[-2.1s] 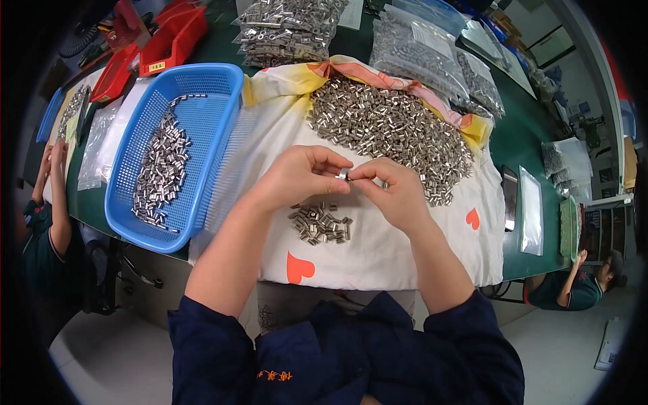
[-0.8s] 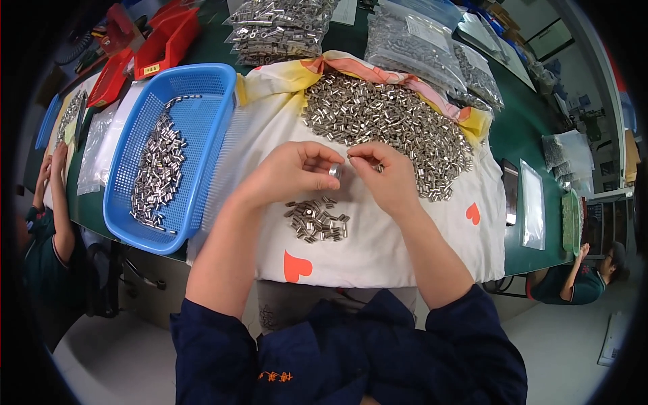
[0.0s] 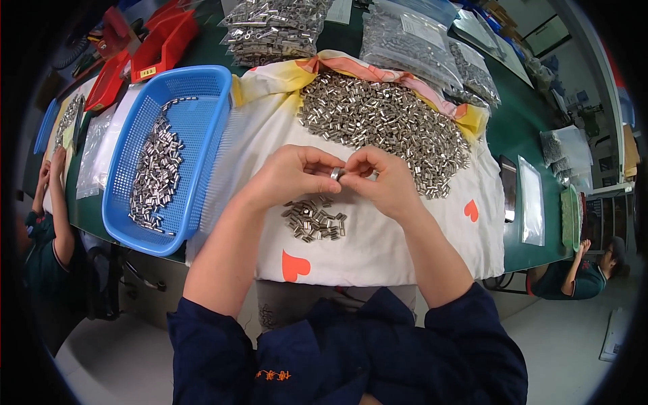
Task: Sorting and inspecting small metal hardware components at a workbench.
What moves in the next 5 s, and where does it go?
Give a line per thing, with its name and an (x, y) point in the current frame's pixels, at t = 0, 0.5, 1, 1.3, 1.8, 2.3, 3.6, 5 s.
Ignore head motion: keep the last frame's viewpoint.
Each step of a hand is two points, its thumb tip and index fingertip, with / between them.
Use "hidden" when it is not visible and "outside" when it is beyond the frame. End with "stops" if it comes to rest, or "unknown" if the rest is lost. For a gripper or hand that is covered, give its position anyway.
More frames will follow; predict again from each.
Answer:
silver ring gauge: (336, 174) (340, 189) (338, 167) (337, 163) (335, 164) (338, 193) (334, 167) (349, 153)
left hand: (336, 187)/(342, 166) (333, 207)/(344, 185) (336, 186)/(343, 164) (338, 177)/(342, 158) (337, 176)/(340, 157) (333, 209)/(344, 187) (338, 180)/(340, 160) (346, 156)/(345, 154)
right hand: (349, 179)/(349, 169) (361, 156)/(360, 151) (367, 148)/(367, 142) (351, 171)/(350, 165) (348, 173)/(348, 166) (375, 158)/(373, 155) (347, 174)/(347, 169) (353, 162)/(354, 147)

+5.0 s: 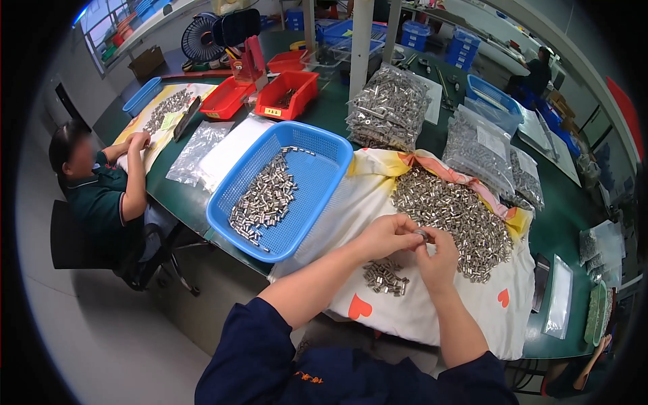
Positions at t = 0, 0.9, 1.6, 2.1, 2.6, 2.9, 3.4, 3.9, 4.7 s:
silver ring gauge: (420, 235) (426, 238) (424, 243) (429, 243) (431, 236) (443, 232) (459, 260) (473, 286) (373, 235)
left hand: (418, 237)/(417, 235) (421, 243)/(422, 233) (420, 241)/(424, 235) (423, 239)/(428, 234) (428, 243)/(426, 236) (441, 243)/(436, 229) (464, 283)/(467, 277) (469, 294)/(473, 284) (376, 246)/(374, 219)
right hand: (421, 242)/(424, 231) (429, 242)/(425, 234) (430, 243)/(431, 238) (432, 243)/(436, 238) (432, 241)/(436, 236) (448, 234)/(449, 230) (474, 266)/(462, 254) (475, 282)/(467, 277) (521, 235)/(521, 234)

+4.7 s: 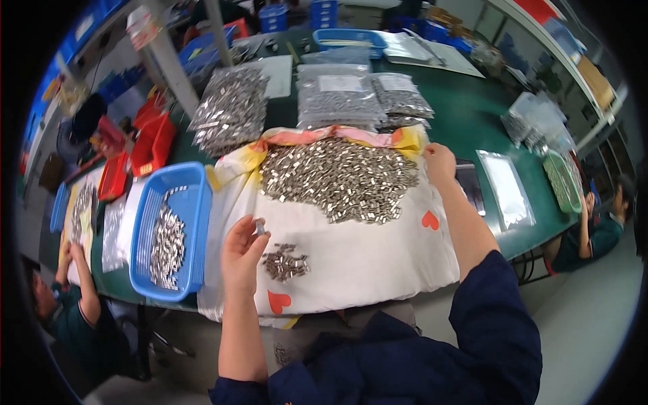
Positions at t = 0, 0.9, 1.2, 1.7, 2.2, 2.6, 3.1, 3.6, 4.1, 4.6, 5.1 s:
silver ring gauge: (260, 227) (318, 251) (314, 214) (306, 199) (309, 202) (310, 206) (300, 222) (298, 214) (294, 208) (300, 213) (303, 222)
left hand: (268, 235)/(255, 212) (315, 256)/(318, 240) (313, 227)/(315, 208) (303, 214)/(306, 190) (306, 216)/(308, 197) (307, 220)/(308, 202) (298, 232)/(301, 214) (297, 225)/(300, 206) (291, 218)/(295, 199) (297, 223)/(301, 205) (301, 231)/(305, 213)
right hand: (434, 150)/(433, 149) (321, 196)/(322, 194) (324, 195)/(326, 194) (326, 188)/(327, 185) (323, 204)/(322, 199) (320, 209)/(319, 207) (315, 207)/(317, 204) (327, 203)/(326, 199) (327, 206)/(327, 201) (307, 219)/(304, 212) (309, 223)/(311, 220)

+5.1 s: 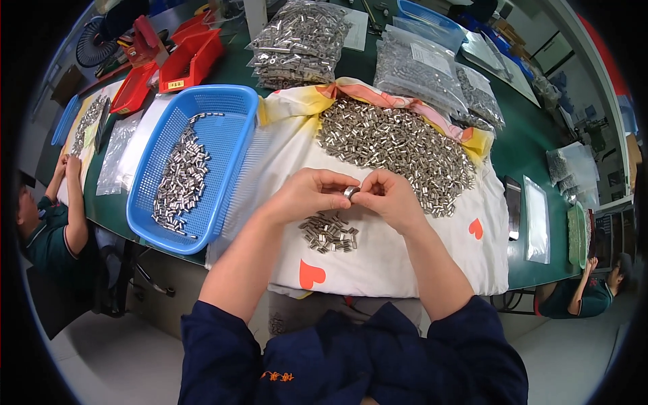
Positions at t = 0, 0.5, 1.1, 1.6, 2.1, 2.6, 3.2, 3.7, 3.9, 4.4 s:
silver ring gauge: (350, 192) (352, 202) (345, 180) (344, 182) (351, 197) (355, 188) (358, 176) (356, 174) (359, 178) (358, 200)
left hand: (347, 201)/(354, 182) (348, 216)/(357, 198) (344, 189)/(349, 169) (345, 194)/(348, 176) (348, 209)/(354, 190) (354, 203)/(360, 183) (355, 190)/(358, 170) (354, 187)/(355, 168) (355, 192)/(360, 172) (356, 215)/(363, 196)
right hand: (357, 194)/(360, 193) (369, 172)/(367, 168) (359, 185)/(356, 178) (356, 192)/(358, 186) (366, 171)/(365, 164) (370, 175)/(371, 168) (364, 184)/(365, 179) (366, 182)/(366, 177) (366, 182)/(366, 176) (379, 170)/(379, 164)

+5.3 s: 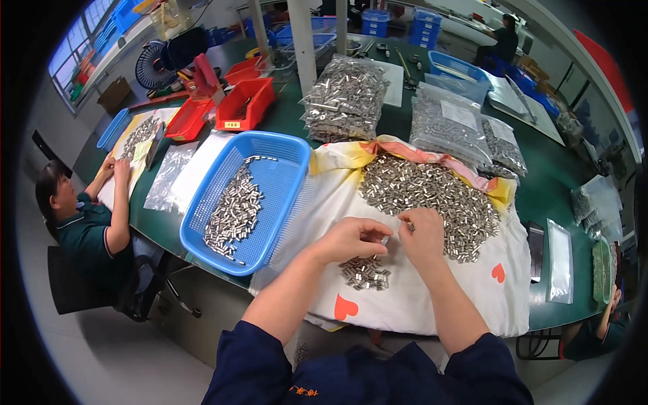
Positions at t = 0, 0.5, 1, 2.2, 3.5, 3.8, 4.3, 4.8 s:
silver ring gauge: (386, 240) (383, 231) (381, 227) (384, 239) (382, 233) (384, 245) (385, 243) (381, 232)
left hand: (381, 250)/(388, 234) (381, 240)/(387, 222) (380, 237)/(385, 219) (383, 250)/(389, 234) (381, 243)/(387, 227) (381, 253)/(389, 238) (380, 253)/(388, 238) (381, 240)/(386, 223)
right hand: (405, 224)/(402, 218) (390, 237)/(389, 233) (391, 236)/(391, 230) (407, 230)/(407, 227) (390, 240)/(390, 235) (422, 220)/(421, 217) (411, 228)/(412, 226) (391, 238)/(392, 232)

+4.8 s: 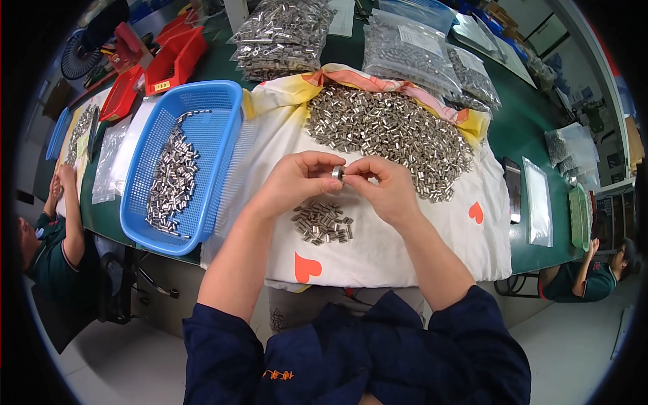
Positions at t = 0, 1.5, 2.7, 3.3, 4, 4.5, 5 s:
silver ring gauge: (337, 173) (344, 192) (338, 186) (341, 172) (339, 174) (339, 191) (336, 179)
left hand: (338, 183)/(342, 162) (340, 200)/(347, 182) (338, 198)/(343, 180) (341, 184)/(344, 164) (341, 186)/(345, 167) (335, 206)/(344, 186) (337, 191)/(341, 171)
right hand: (350, 180)/(349, 173) (376, 177)/(377, 175) (363, 171)/(363, 164) (353, 179)/(354, 173) (350, 183)/(352, 178) (381, 169)/(383, 168) (368, 170)/(369, 166)

